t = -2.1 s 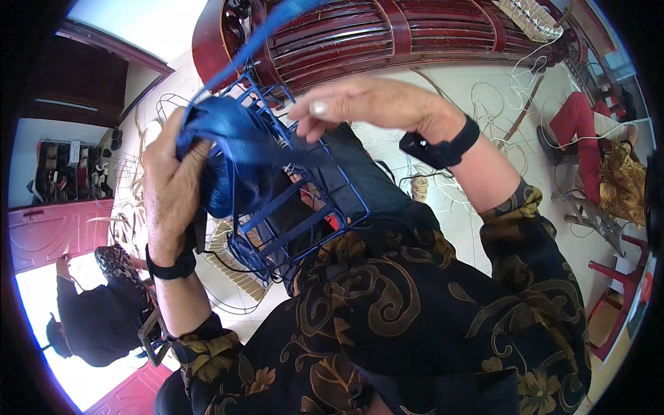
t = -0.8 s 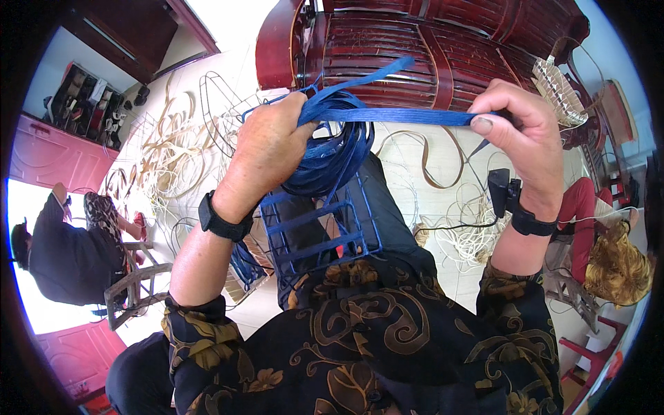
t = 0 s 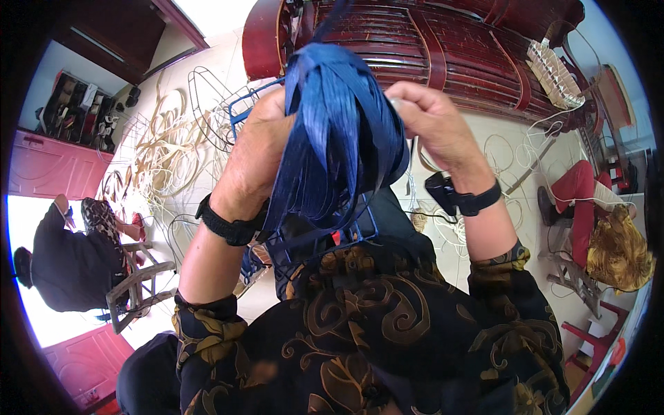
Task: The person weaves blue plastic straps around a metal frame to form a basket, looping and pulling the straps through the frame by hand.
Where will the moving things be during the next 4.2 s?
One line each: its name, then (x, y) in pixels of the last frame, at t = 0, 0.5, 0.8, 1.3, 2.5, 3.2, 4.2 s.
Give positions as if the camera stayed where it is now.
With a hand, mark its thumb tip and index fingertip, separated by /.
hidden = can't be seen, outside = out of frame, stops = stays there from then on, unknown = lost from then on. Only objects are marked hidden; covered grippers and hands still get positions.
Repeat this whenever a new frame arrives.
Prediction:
coil of flat blue strap: (337, 135) (376, 146) (362, 115) (365, 82) (325, 100) (293, 147) (323, 136)
left hand: (331, 105)/(342, 104) (360, 117)/(359, 113) (334, 93)/(328, 87) (342, 102)/(333, 102) (290, 95)/(284, 85) (292, 117)/(296, 101) (300, 108)/(304, 101)
right hand: (388, 103)/(381, 110) (357, 147)/(347, 122) (410, 98)/(404, 85) (363, 115)/(369, 95) (365, 154)/(357, 112) (530, 33)/outside (359, 99)/(354, 92)

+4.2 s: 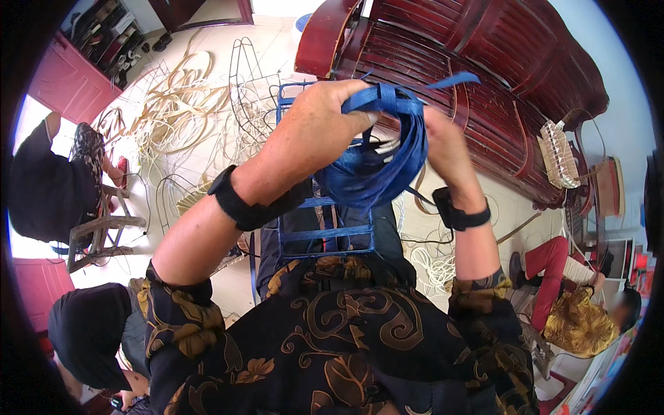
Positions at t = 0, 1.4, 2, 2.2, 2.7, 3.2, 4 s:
coil of flat blue strap: (373, 147) (400, 116) (390, 101) (422, 173) (367, 142) (375, 138) (380, 146)
left hand: (376, 117)/(379, 112) (370, 122)/(369, 99) (363, 104)/(364, 90) (393, 151)/(417, 130) (364, 116)/(369, 99) (373, 123)/(377, 118) (370, 125)/(381, 102)
right hand: (409, 128)/(405, 120) (392, 149)/(398, 148) (507, 204)/(481, 212) (550, 87)/(527, 95) (471, 96)/(443, 89) (381, 144)/(384, 130) (492, 174)/(463, 187)

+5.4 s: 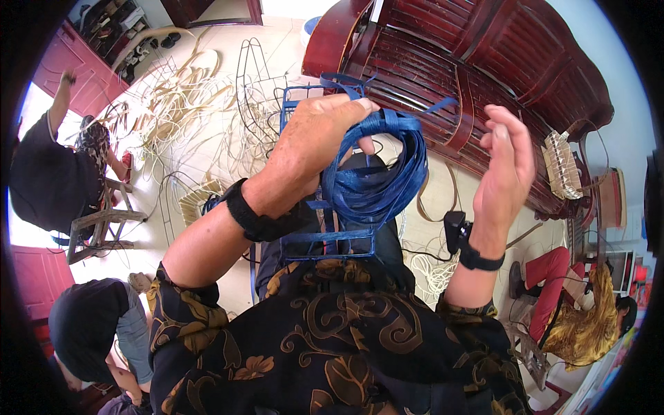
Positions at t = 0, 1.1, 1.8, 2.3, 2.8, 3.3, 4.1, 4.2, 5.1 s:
coil of flat blue strap: (377, 166) (379, 160) (366, 250) (360, 247) (359, 221) (349, 230) (356, 214) (355, 212) (352, 229)
left hand: (368, 104)/(382, 118) (345, 99)/(369, 116) (363, 209)/(375, 220) (366, 210)/(371, 214) (352, 168)/(358, 171) (365, 159)/(371, 171) (352, 174)/(363, 161) (351, 173)/(361, 158) (353, 189)/(356, 188)
right hand: (493, 128)/(485, 113) (452, 143)/(450, 127) (374, 216)/(380, 212) (373, 213)/(359, 212) (424, 169)/(421, 160) (374, 224)/(361, 221) (403, 189)/(397, 195) (407, 192)/(402, 199) (380, 198)/(375, 170)

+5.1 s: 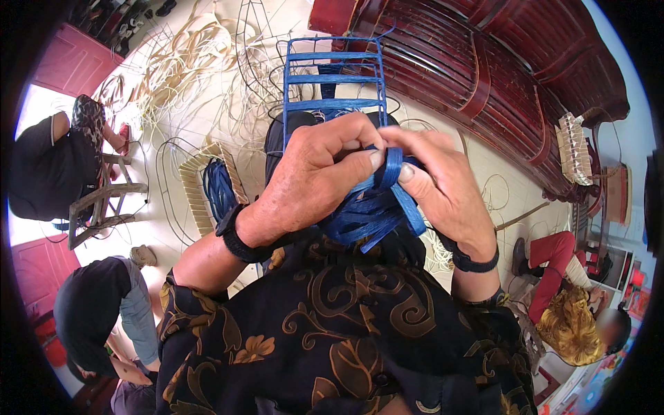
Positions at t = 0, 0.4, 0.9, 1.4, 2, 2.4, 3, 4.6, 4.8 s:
coil of flat blue strap: (368, 202) (380, 192) (382, 216) (378, 193) (171, 191) (207, 201) (223, 217) (220, 175) (223, 175)
blue wire basket frame: (334, 106) (334, 106) (334, 106) (334, 106) (334, 106) (325, 136) (331, 136) (352, 127) (354, 122)
left hand: (371, 156)/(375, 155) (283, 117)/(293, 119) (260, 157)/(269, 158) (297, 241)/(235, 140) (159, 197)/(157, 193) (197, 207)/(199, 202) (211, 215)/(212, 215) (230, 175)/(212, 176) (236, 176)/(223, 177)
right hand: (404, 169)/(397, 136) (428, 168)/(400, 149) (450, 185)/(421, 172) (402, 170)/(383, 156) (408, 131)/(403, 111) (385, 153)/(398, 123) (396, 145)/(407, 118) (416, 155)/(420, 132) (414, 154)/(420, 135)

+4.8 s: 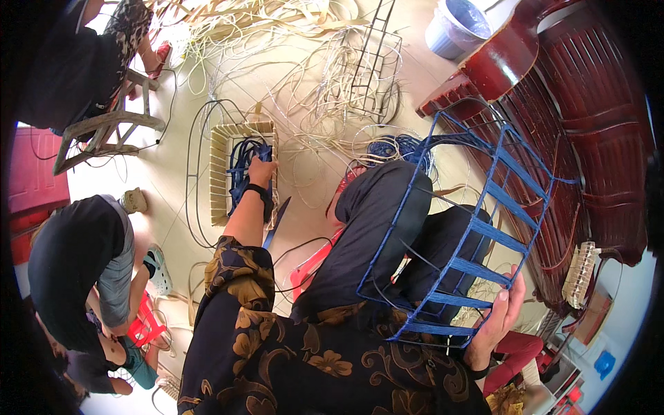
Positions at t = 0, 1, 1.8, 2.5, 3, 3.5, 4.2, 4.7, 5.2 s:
coil of flat blue strap: (259, 154) (256, 178) stops
blue wire basket frame: (475, 230) (466, 226) (478, 253) (478, 253) (490, 246) (501, 252) (490, 238) (492, 249) (499, 243)
loose bundle of blue straps: (244, 168) (240, 148) (454, 227) (561, 255) (563, 276) (563, 288) (563, 272) (559, 278) (559, 277)
bunch of cream cords: (337, 141) (337, 141) (337, 141) (337, 141) (337, 141) (337, 141) (368, 147) (367, 149) (354, 152)
left hand: (276, 164)/(258, 156) (245, 168)/(245, 173) (414, 272)/(417, 255) (499, 342)/(523, 324) (367, 149)/(367, 147) (390, 166)/(388, 162) (382, 154)/(382, 152) (380, 158)/(381, 155) (357, 171)/(361, 167)
right hand: (506, 292)/(514, 268) (501, 287)/(509, 262) (522, 323)/(537, 275) (566, 339)/(571, 326) (521, 286)/(529, 281) (532, 311)/(538, 307) (546, 297)/(550, 293) (536, 304)/(541, 299) (532, 300)/(533, 303)

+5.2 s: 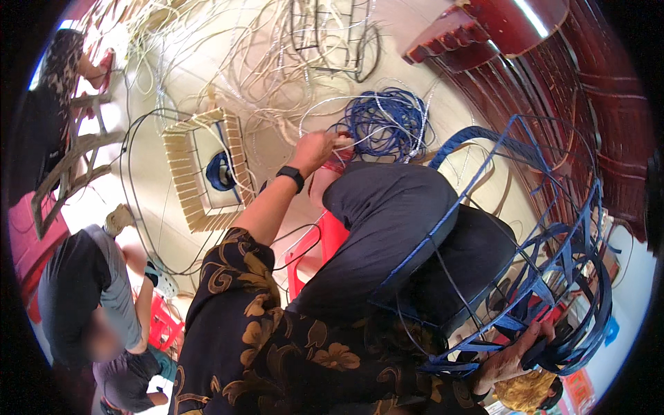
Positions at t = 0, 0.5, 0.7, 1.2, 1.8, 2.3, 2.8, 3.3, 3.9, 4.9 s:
blue wire basket frame: (508, 265) (512, 266) (512, 260) (506, 264) (501, 258) (491, 253) (498, 259) stops
loose bundle of blue straps: (571, 306) (568, 312) (573, 308) (566, 314) (566, 304) (567, 293) (571, 297) (573, 295) (577, 298) (576, 287)
tangle of thin blue cord: (384, 124) (384, 124) (384, 124) (383, 127) (324, 113) (117, 197) (214, 162) (212, 160) (211, 167) (211, 167)
bunch of cream cords: (316, 137) (280, 122) stops
left hand: (334, 143)/(338, 137) (384, 150)/(386, 144) (390, 127)/(397, 113) (383, 134)/(386, 130) (280, 117)/(286, 101) (90, 220)/(91, 193) (189, 177)/(184, 171) (222, 166)/(211, 150) (331, 170)/(327, 169) (192, 176)/(184, 169)
right hand: (536, 326)/(537, 326) (532, 335)/(534, 333) (530, 337)/(532, 335) (532, 341)/(533, 337) (531, 322)/(534, 322) (534, 313)/(537, 310) (535, 312)/(538, 311) (537, 312)/(539, 311) (543, 322)/(545, 312) (544, 321)/(546, 326)

